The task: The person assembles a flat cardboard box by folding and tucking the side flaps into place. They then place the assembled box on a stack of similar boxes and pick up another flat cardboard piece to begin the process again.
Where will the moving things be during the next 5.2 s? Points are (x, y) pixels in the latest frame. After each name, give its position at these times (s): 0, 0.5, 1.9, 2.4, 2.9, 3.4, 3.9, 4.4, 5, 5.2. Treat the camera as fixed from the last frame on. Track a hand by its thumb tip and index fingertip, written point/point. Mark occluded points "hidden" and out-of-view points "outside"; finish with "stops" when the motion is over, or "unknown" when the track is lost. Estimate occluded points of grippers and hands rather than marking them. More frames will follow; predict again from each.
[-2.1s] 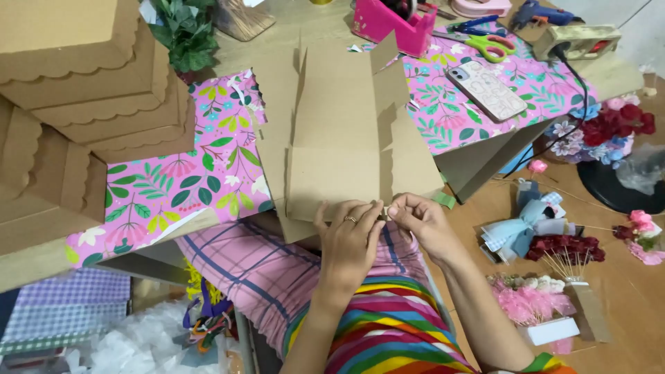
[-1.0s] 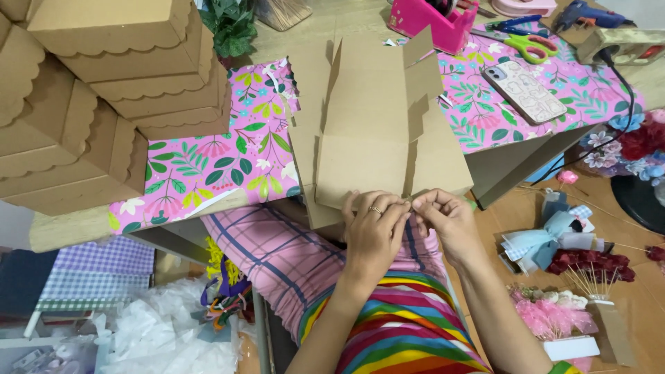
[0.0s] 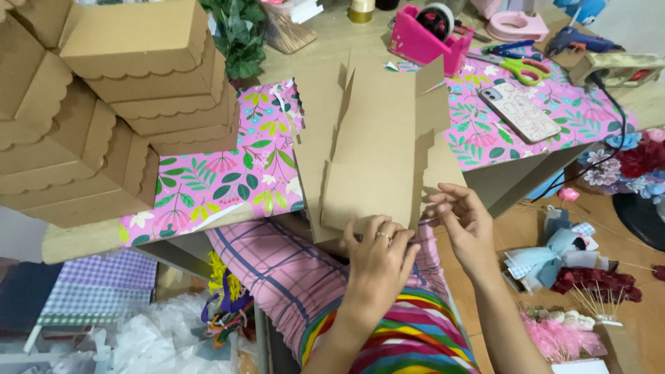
brown cardboard box with scalloped lid: (376, 151) (382, 151) (392, 177) (393, 182) (395, 189) (396, 179) (388, 183) (382, 178) (359, 202) (348, 192)
left hand: (418, 243)/(412, 237) (301, 214)/(294, 195) (326, 215)/(323, 192) (360, 231)/(332, 191) (363, 231)/(334, 193) (376, 237)/(345, 193) (378, 232)/(372, 206) (380, 233)/(378, 220) (309, 200)/(304, 171) (295, 183)/(296, 150)
right hand: (441, 205)/(439, 189) (478, 202)/(470, 178) (442, 243)/(435, 198) (450, 220)/(461, 169) (442, 223)/(449, 180) (439, 226)/(446, 178) (431, 226)/(426, 199) (430, 222)/(428, 205) (468, 203)/(461, 179) (437, 191)/(428, 154)

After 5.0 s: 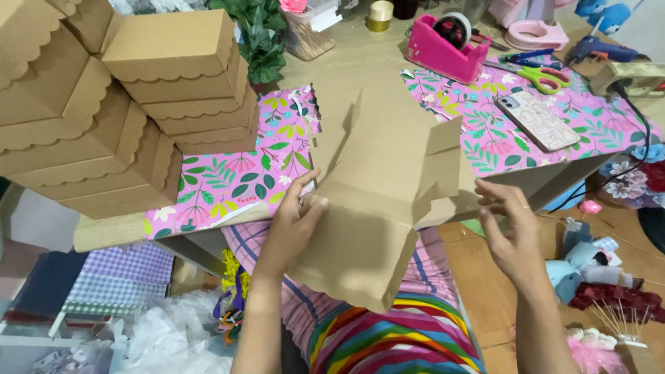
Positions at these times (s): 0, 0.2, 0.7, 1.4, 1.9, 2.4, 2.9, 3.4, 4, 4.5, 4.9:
brown cardboard box with scalloped lid: (374, 203) (363, 193) (375, 174) (380, 168) (375, 169) (373, 176) (370, 167) (370, 170) (374, 172) stops
left hand: (325, 199)/(321, 171) (311, 182)/(313, 150) (340, 156)/(340, 131) (401, 171)/(391, 169) (394, 198)/(397, 197) (403, 207)/(401, 208) (396, 208)/(392, 209) (397, 213)/(394, 215) (400, 217)/(399, 218) (399, 219)/(397, 221) (401, 217)/(399, 216)
right hand: (483, 207)/(477, 183) (452, 194)/(445, 158) (426, 198)/(413, 179) (414, 191)/(408, 185) (443, 204)/(452, 195) (434, 185)/(432, 192) (413, 207)/(417, 214) (417, 212)/(418, 221) (418, 215)/(419, 222) stops

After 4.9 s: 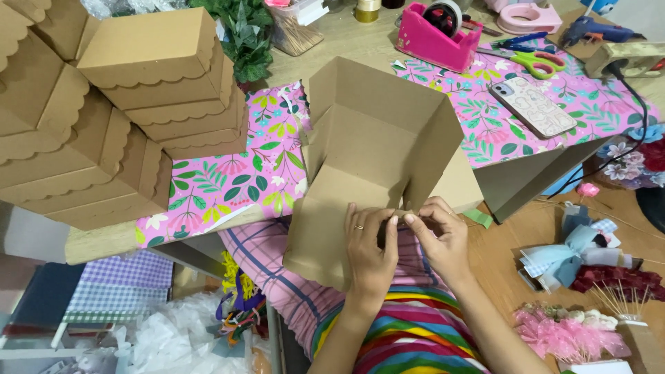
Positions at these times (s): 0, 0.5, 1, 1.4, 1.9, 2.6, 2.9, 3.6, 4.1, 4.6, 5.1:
brown cardboard box with scalloped lid: (368, 172) (368, 174) (369, 174) (369, 174) (368, 180) (363, 189) (364, 189) (366, 191) (366, 194) (365, 195) (370, 185)
left hand: (395, 216)/(393, 215) (392, 217)/(393, 209) (393, 219)/(394, 210) (396, 221)/(399, 210) (389, 219)/(395, 216) (394, 220)/(395, 218) (393, 216)/(395, 213) (397, 220)/(398, 214) (396, 217)/(398, 210) (394, 217)/(395, 211) (398, 224)/(402, 185)
right hand: (408, 215)/(411, 222) (407, 216)/(408, 223) (402, 217)/(405, 223) (402, 215)/(408, 223) (415, 224)/(426, 216) (426, 215)/(431, 203) (413, 223)/(417, 217) (411, 223)/(413, 220) (405, 223)/(407, 220) (402, 222)/(403, 217) (409, 222)/(414, 185)

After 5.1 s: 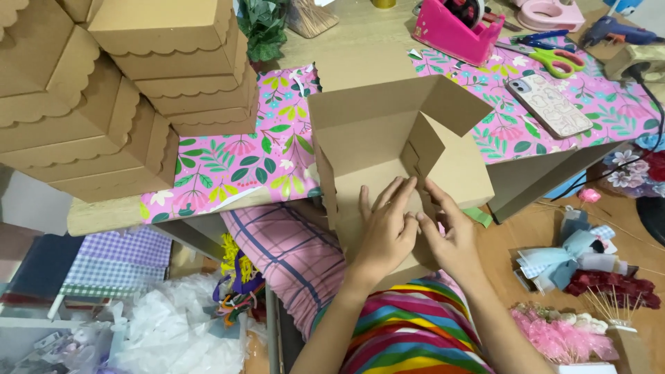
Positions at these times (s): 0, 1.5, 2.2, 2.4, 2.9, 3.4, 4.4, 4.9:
brown cardboard box with scalloped lid: (382, 175) (430, 186) (384, 138) (397, 150) (419, 166) (415, 163) (409, 166) (415, 163)
left hand: (409, 216)/(416, 177) (371, 208)/(382, 217) (404, 184)/(395, 191) (418, 193)/(414, 197) (461, 184)/(447, 179) (467, 174)/(461, 178) (446, 193)/(447, 195) (457, 197)/(456, 196)
right hand: (420, 214)/(428, 178) (547, 181)/(542, 187) (516, 192)/(508, 186) (480, 197)/(466, 193) (462, 194)/(458, 211) (461, 204)/(462, 206) (461, 201)/(465, 213) (463, 204)/(467, 218)

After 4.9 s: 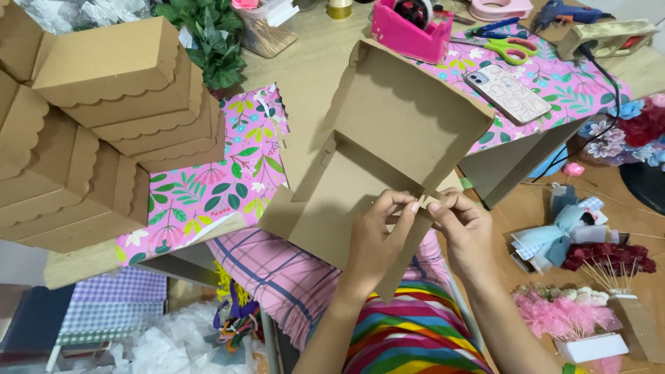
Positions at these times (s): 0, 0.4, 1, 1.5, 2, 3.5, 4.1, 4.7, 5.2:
brown cardboard box with scalloped lid: (376, 171) (384, 170) (369, 172) (373, 187) (372, 187) (340, 134) (338, 135) (332, 133) (336, 143)
left hand: (416, 202)/(417, 200) (419, 206)/(422, 204) (406, 202)/(409, 188) (410, 205)/(410, 196) (408, 203)/(412, 197) (397, 170)/(397, 152) (337, 207)/(341, 173) (321, 231)/(309, 196) (354, 252)/(336, 207)
right hand: (431, 205)/(436, 218) (429, 208)/(431, 219) (421, 205)/(421, 208) (420, 205)/(420, 211) (416, 201)/(417, 205) (420, 185)/(424, 155) (397, 219)/(397, 190) (398, 214)/(398, 191) (418, 203)/(417, 209)

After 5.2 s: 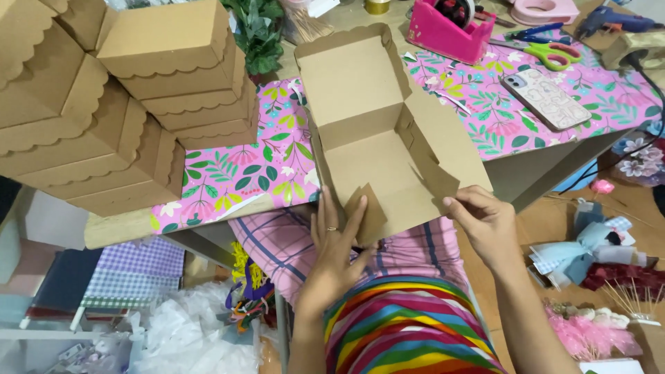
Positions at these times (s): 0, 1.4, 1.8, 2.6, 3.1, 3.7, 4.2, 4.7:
brown cardboard box with scalloped lid: (369, 135) (381, 138) (392, 123) (391, 117) (394, 115) stops
left hand: (378, 243)/(364, 197) (376, 222)/(359, 191) (346, 197)/(351, 183) (419, 202)/(424, 185) (413, 207)/(428, 191) (420, 207)/(427, 191) stops
right hand: (445, 201)/(443, 206) (447, 189)/(455, 160) (430, 187)/(434, 169) (421, 193)/(425, 178) unknown

